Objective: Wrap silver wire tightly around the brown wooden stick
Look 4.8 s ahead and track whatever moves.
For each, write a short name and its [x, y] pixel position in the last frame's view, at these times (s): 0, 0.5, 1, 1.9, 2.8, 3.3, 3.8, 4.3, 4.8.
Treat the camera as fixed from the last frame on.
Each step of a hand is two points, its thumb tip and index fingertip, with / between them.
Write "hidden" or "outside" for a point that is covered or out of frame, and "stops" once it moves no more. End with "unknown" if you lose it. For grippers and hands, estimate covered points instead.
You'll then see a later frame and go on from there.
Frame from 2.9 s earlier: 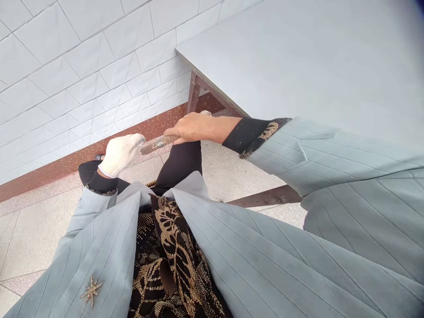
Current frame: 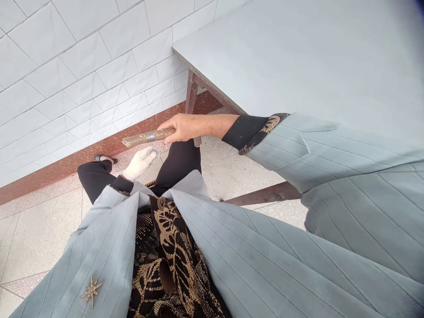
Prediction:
brown wooden stick: [161, 134] [170, 137] [170, 142] [171, 150] [167, 130] [170, 153] [160, 135] [169, 132] [167, 156]
silver wire: [150, 137] [163, 140] [162, 162] [165, 154] [159, 132] [164, 157] [150, 138] [161, 134] [161, 161]
left hand: [155, 152]/[156, 157] [153, 154]/[154, 157] [146, 145]/[150, 148] [154, 151]/[152, 154] [165, 163]/[166, 172] [148, 144]/[151, 149] [156, 154]/[159, 157] [160, 164]/[161, 167] [144, 143]/[145, 144]
right hand: [165, 144]/[159, 139] [179, 142]/[175, 136] unknown

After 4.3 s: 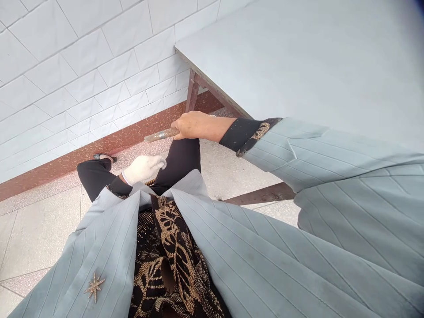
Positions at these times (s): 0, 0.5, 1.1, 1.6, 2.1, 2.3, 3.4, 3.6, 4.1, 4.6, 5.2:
brown wooden stick: [169, 133] [167, 156] [166, 129] [170, 152] [160, 139] [164, 120] [165, 150] [163, 130] [172, 144] [166, 142] [170, 139]
silver wire: [161, 135] [162, 161] [158, 132] [165, 156] [151, 141] [153, 120] [158, 155] [152, 132] [166, 147] [165, 144] [164, 142]
left hand: [160, 164]/[161, 167] [144, 144]/[146, 144] [158, 159]/[159, 164] [146, 151]/[148, 151] [156, 151]/[159, 154] [160, 159]/[161, 165] [148, 147]/[151, 151] [160, 155]/[163, 160] [154, 155]/[153, 156] unknown
right hand: [176, 138]/[176, 132] [178, 159]/[178, 156] [172, 137]/[174, 132] [180, 155]/[180, 152] [164, 153]/[165, 149] [163, 135]/[166, 131] [170, 156]/[171, 151] [165, 141]/[166, 136] [179, 149]/[180, 143] [167, 155]/[167, 153] [178, 144]/[179, 138]

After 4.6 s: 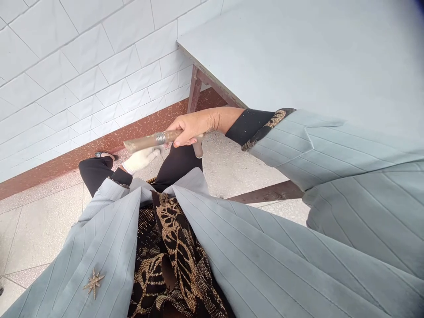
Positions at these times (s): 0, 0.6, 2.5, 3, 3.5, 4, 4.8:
brown wooden stick: [169, 136] [173, 134] [166, 131] [174, 135] [167, 131] [170, 128] [173, 150]
silver wire: [167, 139] [166, 137] [156, 133] [168, 138] [156, 132] [161, 131] [165, 154]
right hand: [170, 150]/[170, 147] [181, 139]/[182, 133] [168, 142]/[171, 141] [180, 141]/[182, 135] [166, 141]/[165, 142] [174, 138]/[177, 133] [180, 160]/[178, 158]

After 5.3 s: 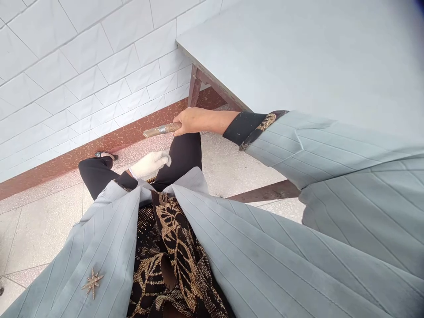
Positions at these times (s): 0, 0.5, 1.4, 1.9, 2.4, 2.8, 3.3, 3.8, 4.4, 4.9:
brown wooden stick: [170, 127] [173, 148] [169, 127] [171, 148] [161, 138] [164, 135] [161, 128] [138, 120] [133, 104] [144, 138]
silver wire: [162, 130] [168, 151] [161, 130] [165, 152] [152, 140] [155, 135] [154, 126] [129, 120] [124, 105] [140, 143]
left hand: [166, 158]/[167, 166] [156, 149]/[155, 152] [167, 165]/[170, 170] [156, 142]/[156, 153] [145, 140]/[146, 154] [144, 136]/[147, 145] [151, 149]/[152, 155] [136, 143]/[135, 151] [129, 128]/[132, 135] [132, 136]/[132, 143]
right hand: [175, 135]/[177, 130] [182, 152]/[183, 148] [174, 136]/[175, 131] [180, 152]/[182, 148] [159, 150]/[159, 146] [163, 148]/[162, 146] [163, 138]/[164, 138] [139, 129]/[144, 126] [137, 112]/[142, 107] [140, 129]/[145, 123]

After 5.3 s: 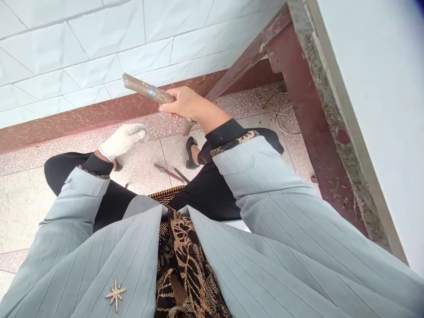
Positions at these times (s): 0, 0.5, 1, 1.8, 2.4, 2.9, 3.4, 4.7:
brown wooden stick: [162, 96] [151, 125] [134, 111] [152, 136] [147, 111] [152, 140] [148, 119] [157, 121]
silver wire: [151, 92] [141, 125] [125, 111] [145, 137] [138, 112] [147, 141] [139, 121] [151, 125]
left hand: [145, 133]/[146, 140] [137, 136]/[135, 143] [127, 126]/[128, 132] [135, 140]/[136, 145] [145, 145]/[149, 151] [142, 139]/[138, 147] [142, 134]/[139, 143] [141, 139]/[142, 144]
right hand: [160, 110]/[164, 108] [156, 133]/[156, 130] [138, 123]/[140, 120] [156, 140]/[154, 138] [145, 121]/[141, 120] [157, 145]/[159, 142] [147, 131]/[147, 130] [155, 130]/[151, 131]

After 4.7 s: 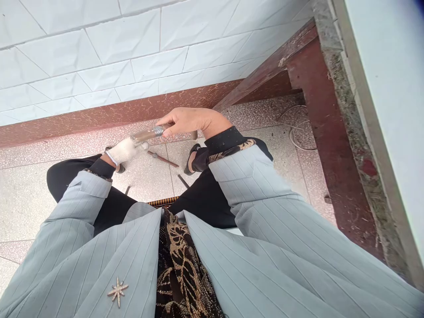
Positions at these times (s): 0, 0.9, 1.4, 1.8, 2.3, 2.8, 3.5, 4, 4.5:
brown wooden stick: [164, 129] [164, 140] [160, 123] [161, 147] [160, 114] [159, 137] [161, 111] [160, 136] [160, 124]
silver wire: [158, 132] [159, 142] [154, 124] [158, 149] [153, 111] [154, 139] [154, 106] [155, 138] hidden
left hand: [147, 145]/[147, 149] [148, 143]/[147, 150] [152, 153]/[150, 158] [148, 145]/[146, 150] [151, 140]/[152, 147] [149, 149]/[146, 153] [149, 140]/[148, 146] [155, 149]/[151, 156] unknown
right hand: [162, 138]/[157, 138] [163, 149]/[163, 147] [158, 130]/[161, 129] [163, 152]/[165, 151] [151, 121]/[154, 124] [159, 144]/[164, 143] [156, 113]/[160, 120] [160, 136]/[163, 137] [157, 130]/[162, 134]

